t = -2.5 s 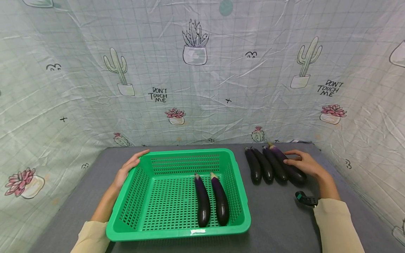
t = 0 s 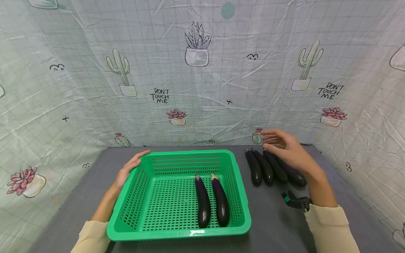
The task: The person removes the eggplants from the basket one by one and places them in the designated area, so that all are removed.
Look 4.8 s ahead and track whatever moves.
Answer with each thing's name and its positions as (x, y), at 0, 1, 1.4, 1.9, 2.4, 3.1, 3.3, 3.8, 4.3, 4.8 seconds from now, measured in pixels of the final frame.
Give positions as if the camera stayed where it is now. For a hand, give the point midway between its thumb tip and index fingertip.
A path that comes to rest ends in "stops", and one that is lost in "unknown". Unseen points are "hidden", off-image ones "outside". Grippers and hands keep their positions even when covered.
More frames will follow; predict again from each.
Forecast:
long purple eggplant: (203, 202) (203, 202) (203, 202) (203, 202) (203, 202) (203, 202) (204, 202) (202, 199) (200, 192) (199, 186)
right hand: (261, 139) (204, 157) (193, 169) (190, 180) (190, 190) (192, 200) (193, 198) (191, 194) (191, 187) (190, 181)

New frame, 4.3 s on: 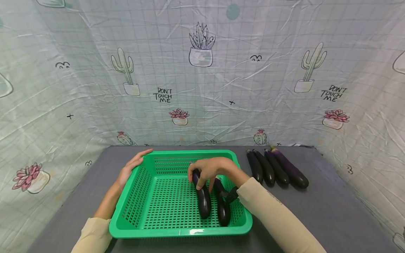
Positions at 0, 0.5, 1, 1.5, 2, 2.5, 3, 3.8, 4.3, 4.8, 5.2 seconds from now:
long purple eggplant: (202, 192) (201, 186) (204, 175) (217, 165) (235, 157) (252, 153) (266, 153) (282, 151) (291, 149) (302, 148) (308, 150)
right hand: (193, 186) (192, 180) (196, 170) (210, 159) (232, 150) (252, 147) (263, 146) (281, 141) (288, 142) (298, 141) (304, 143)

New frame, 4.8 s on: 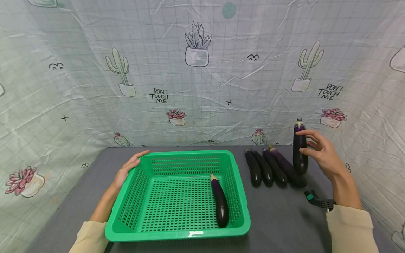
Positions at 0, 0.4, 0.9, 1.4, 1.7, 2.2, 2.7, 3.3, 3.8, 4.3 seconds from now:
long purple eggplant: (300, 148) (306, 150) (304, 156) (302, 161) (303, 161) (303, 161) (302, 164) (301, 168) stops
right hand: (296, 141) (302, 142) (301, 150) (298, 155) (298, 155) (299, 154) (296, 156) (294, 158) stops

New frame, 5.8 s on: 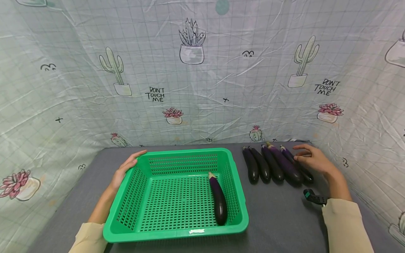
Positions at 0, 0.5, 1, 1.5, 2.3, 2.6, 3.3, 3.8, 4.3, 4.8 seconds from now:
right hand: (293, 152) (285, 140) (272, 137) (244, 146) (205, 180) (204, 187) (204, 190) (204, 193) (204, 194) (201, 186)

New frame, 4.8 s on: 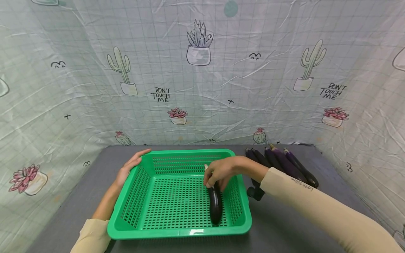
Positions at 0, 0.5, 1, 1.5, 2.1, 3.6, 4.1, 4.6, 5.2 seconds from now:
long purple eggplant: (215, 196) (211, 190) (212, 179) (222, 172) (246, 162) (277, 152) (287, 148) (303, 145) (312, 147)
right hand: (204, 187) (204, 181) (210, 170) (221, 163) (245, 155) (275, 146) (284, 145) (300, 141) (308, 143)

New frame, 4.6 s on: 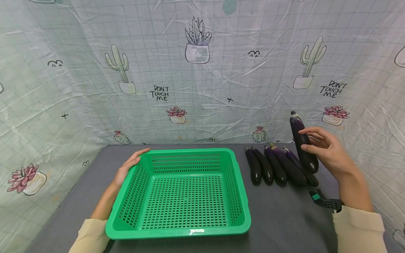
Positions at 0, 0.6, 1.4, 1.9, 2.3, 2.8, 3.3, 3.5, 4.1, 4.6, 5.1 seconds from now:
long purple eggplant: (303, 143) (311, 146) (313, 153) (313, 157) (314, 159) (312, 161) (311, 163) stops
right hand: (299, 140) (307, 141) (309, 148) (307, 152) (308, 155) (306, 158) stops

